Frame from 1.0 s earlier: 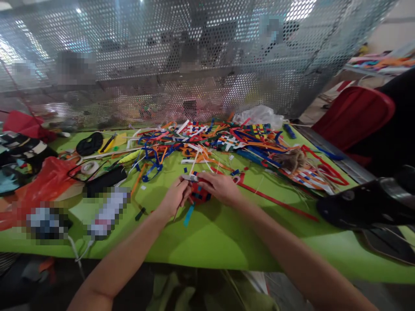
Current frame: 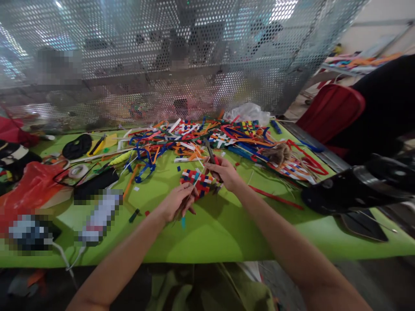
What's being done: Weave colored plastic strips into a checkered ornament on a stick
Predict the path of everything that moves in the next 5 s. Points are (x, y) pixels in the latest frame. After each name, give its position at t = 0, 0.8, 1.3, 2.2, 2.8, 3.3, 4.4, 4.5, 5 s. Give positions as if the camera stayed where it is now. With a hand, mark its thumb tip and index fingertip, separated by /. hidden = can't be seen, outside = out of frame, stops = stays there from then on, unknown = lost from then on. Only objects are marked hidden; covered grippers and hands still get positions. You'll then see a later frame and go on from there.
thin wooden stick: (188, 195) (174, 203) (173, 204) (172, 204) (165, 209) (168, 200) (169, 202) stops
red-handled snips: (211, 155) hidden hidden (205, 164) hidden hidden hidden hidden hidden
left hand: (196, 183)/(196, 191) (185, 177)/(186, 184) (184, 175)/(184, 184) (184, 174)/(181, 182) (180, 183)/(178, 190) (179, 172)/(180, 180) (179, 174)/(181, 182) stops
right hand: (203, 163)/(202, 163) (199, 171)/(199, 168) (197, 174)/(197, 171) (201, 165)/(200, 161) (201, 170)/(200, 163) (197, 168)/(195, 164) (191, 176)/(190, 172) (188, 180)/(188, 176) (200, 165)/(199, 163)

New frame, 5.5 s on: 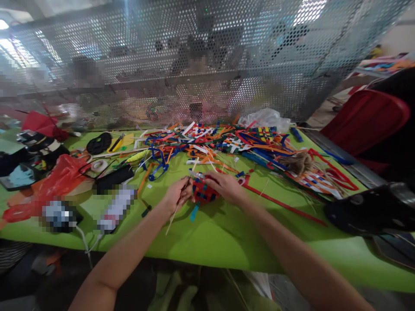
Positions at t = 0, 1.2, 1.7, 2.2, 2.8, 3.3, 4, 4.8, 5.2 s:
right hand: (206, 178)/(203, 176) (214, 171)/(212, 168) (201, 183)/(201, 180) (202, 181)/(203, 176) (208, 173)/(209, 170) (219, 166)/(220, 164) (201, 183)/(199, 178) (212, 171)/(211, 166) (208, 177)/(206, 174)

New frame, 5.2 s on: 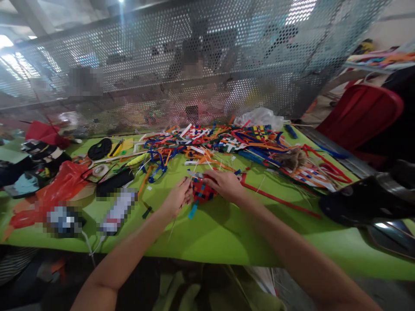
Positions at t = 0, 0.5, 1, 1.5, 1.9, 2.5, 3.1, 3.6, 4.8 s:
thin wooden stick: (180, 206) (186, 204) (191, 197) (182, 204) (182, 204) (181, 208) (181, 205) (176, 205) (177, 208)
red-handled snips: hidden hidden (218, 167) (210, 178) (216, 170) (215, 170) (214, 169) hidden hidden
left hand: (193, 176)/(192, 186) (198, 183)/(197, 193) (204, 176)/(206, 182) (195, 176)/(201, 176) (198, 177)/(203, 175) (198, 175)/(198, 178) (198, 176)/(201, 174) (194, 174)/(197, 173) (196, 178)/(200, 174)
right hand: (205, 177)/(204, 174) (229, 155)/(226, 156) (213, 169)/(213, 169) (205, 179)/(206, 175) (212, 170)/(213, 166) (206, 176)/(209, 173) (214, 167)/(217, 165) (203, 174)/(203, 172) (208, 173)/(208, 169)

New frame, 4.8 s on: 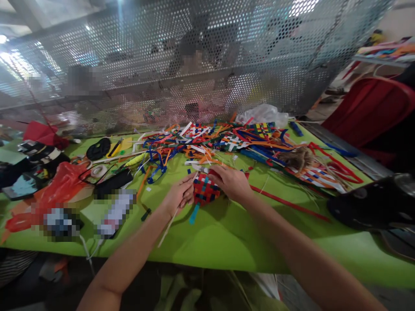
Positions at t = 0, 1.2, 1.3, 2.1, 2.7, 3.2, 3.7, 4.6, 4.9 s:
left hand: (196, 179)/(200, 175) (195, 178)/(197, 174) (195, 178)/(197, 174) (196, 177)/(195, 172) (196, 180)/(198, 175) (195, 180)/(198, 177) (192, 180)/(193, 173) (191, 180)/(192, 175) (185, 178)/(187, 170)
right hand: (208, 173)/(209, 169) (207, 174)/(210, 170) (207, 173)/(210, 169) (204, 173)/(204, 169) (216, 166)/(217, 166) (204, 176)/(204, 175) (209, 171)/(208, 170) (206, 173)/(209, 172) (216, 165)/(216, 163)

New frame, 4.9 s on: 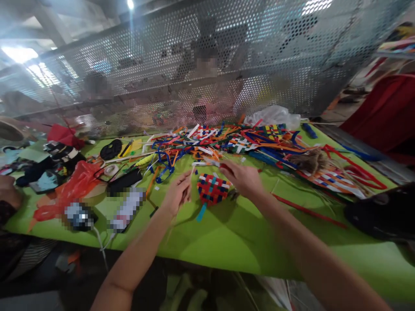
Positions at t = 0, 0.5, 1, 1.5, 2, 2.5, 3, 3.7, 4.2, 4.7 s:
thin wooden stick: (179, 207) (183, 210) (181, 213) (181, 216) (177, 217) (178, 219) (178, 218) (175, 221) (177, 221) (179, 222)
red-handled snips: hidden hidden hidden (217, 180) (232, 167) hidden hidden (233, 166) (231, 168) (229, 169)
left hand: (193, 180)/(195, 173) (199, 184)/(202, 179) (198, 184)/(200, 180) (197, 183)/(199, 180) (193, 183)/(197, 177) (195, 185)/(199, 180) (196, 186)/(198, 180) (192, 187)/(194, 180) (196, 189)/(198, 186) (195, 190)/(195, 187)
right hand: (223, 168)/(223, 166) (213, 178)/(214, 177) (207, 185)/(208, 182) (210, 181)/(213, 178) (224, 167)/(225, 166) (206, 183)/(208, 181) (207, 185)/(208, 182) (228, 167)/(231, 167) (207, 185)/(207, 182) (222, 171)/(225, 172)

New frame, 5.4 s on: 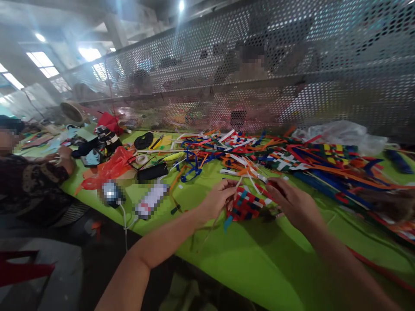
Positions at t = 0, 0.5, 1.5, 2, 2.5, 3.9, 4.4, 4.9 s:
thin wooden stick: (220, 213) (211, 218) (208, 222) (234, 213) (223, 201) (226, 205) stops
red-handled snips: (274, 186) (283, 183) (304, 177) (277, 181) hidden hidden hidden hidden
left hand: (240, 186)/(240, 186) (236, 188)/(239, 186) (232, 190)/(240, 182) (261, 196)/(260, 199) (240, 188)/(242, 191) (243, 193)/(247, 190) (241, 191)/(242, 192) (240, 192)/(240, 193)
right hand: (264, 184)/(262, 183) (247, 193)/(246, 190) (286, 174)/(288, 180) (260, 187)/(265, 186) (274, 184)/(269, 183) (265, 189)/(258, 193) (252, 195)/(249, 191) (249, 195)/(249, 191)

